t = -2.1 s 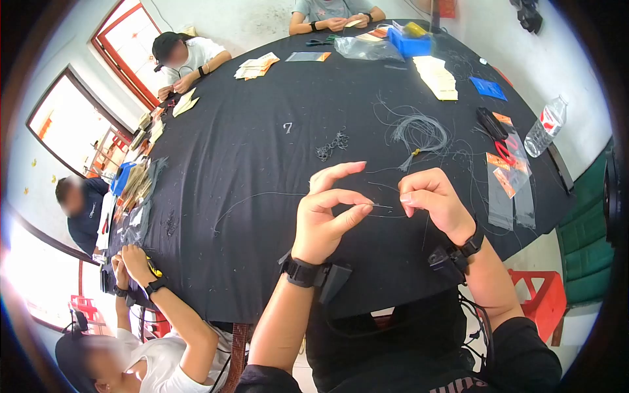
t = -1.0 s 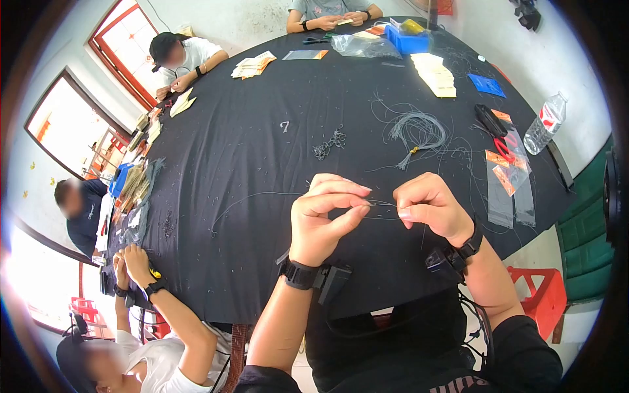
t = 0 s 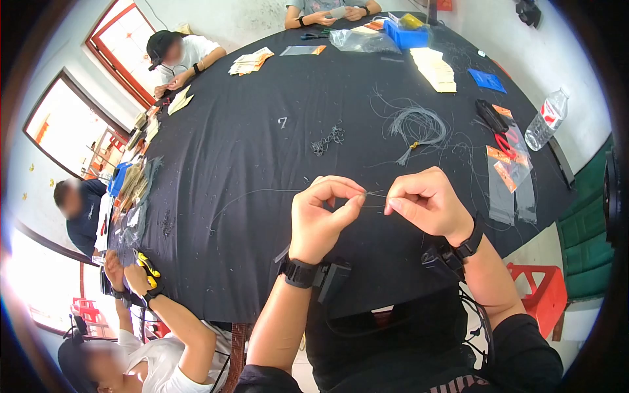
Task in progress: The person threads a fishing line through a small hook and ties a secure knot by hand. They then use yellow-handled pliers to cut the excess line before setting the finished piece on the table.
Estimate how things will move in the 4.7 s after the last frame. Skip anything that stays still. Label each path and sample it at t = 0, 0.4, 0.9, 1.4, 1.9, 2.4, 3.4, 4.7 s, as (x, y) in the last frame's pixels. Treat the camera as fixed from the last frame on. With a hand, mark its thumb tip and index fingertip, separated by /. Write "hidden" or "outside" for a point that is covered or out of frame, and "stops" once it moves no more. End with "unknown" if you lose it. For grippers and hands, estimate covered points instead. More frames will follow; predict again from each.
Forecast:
right hand: (395, 203)/(397, 211) (392, 196)/(392, 201) (385, 194)/(386, 192) (388, 192)/(393, 187) (390, 195)/(394, 192) (391, 194)/(396, 189) (374, 198)/(375, 198) (388, 193)/(393, 190)

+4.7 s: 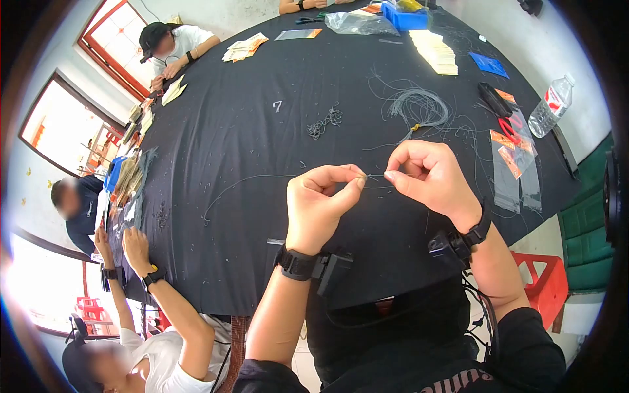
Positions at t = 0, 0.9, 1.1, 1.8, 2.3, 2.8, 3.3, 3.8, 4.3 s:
thin gray fishing line: (376, 176) (378, 183) (371, 177) (362, 169) (367, 179) (371, 172) (374, 171) (374, 178) (375, 179)
small metal fishing hook: (367, 177) (371, 182) (364, 176) (355, 168) (365, 178) (360, 171) (363, 173) (368, 176) (372, 178)
left hand: (360, 181)/(359, 177) (364, 189)/(362, 184) (356, 183)/(354, 178) (347, 175)/(346, 169) (356, 183)/(354, 175) (353, 175)/(352, 172) (354, 175)/(354, 171) (359, 178)/(359, 175) (365, 181)/(365, 177)
right hand: (390, 176)/(395, 173) (385, 181)/(389, 178) (381, 179)/(379, 175) (379, 187)/(370, 173) (381, 188)/(380, 181) (390, 175)/(389, 172) (395, 173)/(391, 170) (380, 177)/(375, 160) (381, 178)/(383, 174)

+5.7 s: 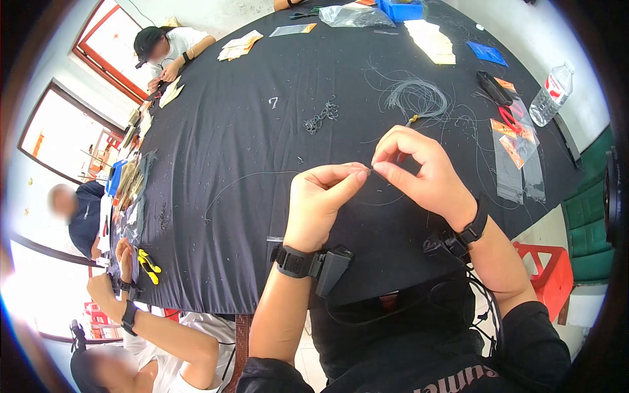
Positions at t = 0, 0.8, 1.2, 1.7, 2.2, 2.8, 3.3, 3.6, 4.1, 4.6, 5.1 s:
small metal fishing hook: (370, 169) (370, 171) (371, 172) (358, 162) (368, 170) (371, 174) stops
left hand: (361, 174)/(362, 170) (362, 178)/(361, 170) (363, 178)/(362, 170) (352, 168)/(351, 163) (361, 175)/(361, 170) (357, 170)/(365, 172) (364, 173)/(368, 173) (366, 177)/(365, 173) stops

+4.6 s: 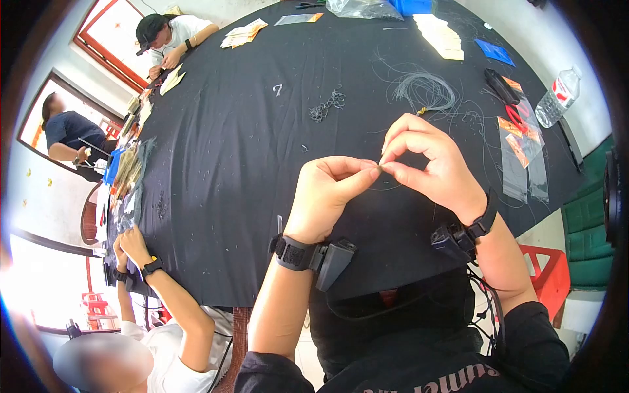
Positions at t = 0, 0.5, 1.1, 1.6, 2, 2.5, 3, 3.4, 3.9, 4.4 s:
small metal fishing hook: (379, 167) (380, 165) (380, 166) (380, 163) (380, 164) (381, 166) (380, 166) (376, 165) (369, 157) (366, 158)
left hand: (373, 172)/(371, 167) (372, 171)/(370, 167) (374, 172)/(372, 167) (371, 164)/(372, 163) (368, 157)/(374, 162) (373, 165)/(377, 167) (372, 168)/(373, 166) (369, 165)/(370, 163) (360, 158)/(361, 156) (358, 161)/(356, 158)

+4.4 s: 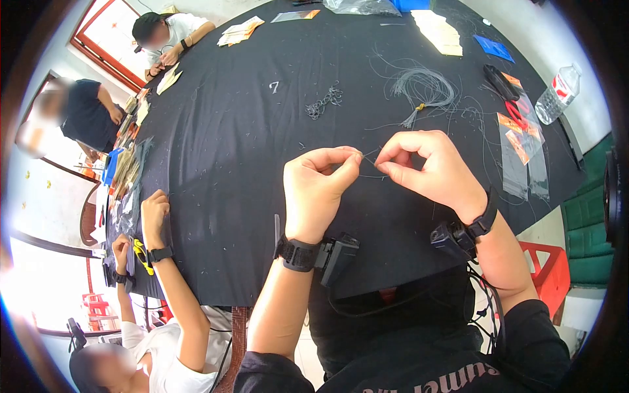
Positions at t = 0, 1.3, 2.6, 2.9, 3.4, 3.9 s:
small metal fishing hook: (364, 155) (376, 161) (377, 163) (378, 164) (378, 164) (369, 160)
left hand: (355, 158)/(354, 155) (369, 163)/(368, 162) (372, 166)/(372, 162) (373, 166)/(372, 163) (371, 167)/(371, 164) (359, 164)/(360, 161)
right hand: (386, 167)/(383, 164) (385, 165)/(390, 163) (387, 164)/(390, 159) (388, 164)/(392, 159) (389, 162)/(393, 158) (396, 172)/(385, 148)

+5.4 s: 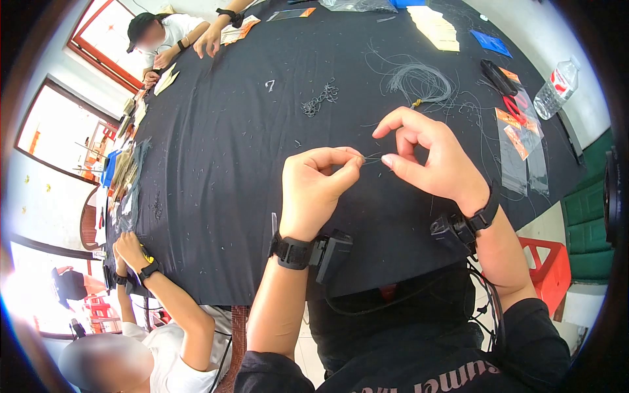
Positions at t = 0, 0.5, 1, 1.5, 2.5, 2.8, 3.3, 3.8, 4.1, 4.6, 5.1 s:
thin gray fishing line: (375, 158) (379, 162) (380, 159) (372, 151) (378, 154) (375, 147) (376, 146) (370, 151) (362, 156) (380, 158) (381, 157)
small metal fishing hook: (366, 159) (371, 166) (378, 172) (364, 153) (373, 162) (362, 152) (364, 154) (362, 154) (353, 148) (379, 168) (381, 166)
left hand: (356, 162)/(357, 159) (361, 169)/(362, 166) (368, 172)/(371, 170) (352, 155)/(356, 154) (361, 166)/(363, 159) (355, 154)/(355, 153) (355, 156)/(356, 155) (350, 155)/(353, 155) (343, 150)/(345, 147) (366, 172)/(367, 167) (365, 171)/(369, 167)
right hand: (391, 158)/(386, 139) (395, 160)/(383, 134) (390, 149)/(385, 129) (382, 147)/(385, 144) (389, 148)/(390, 146) (392, 144)/(393, 142) (393, 140)/(393, 137) (382, 152)/(384, 150) (376, 169)/(374, 163) (389, 155)/(386, 149) (386, 149)/(386, 146)

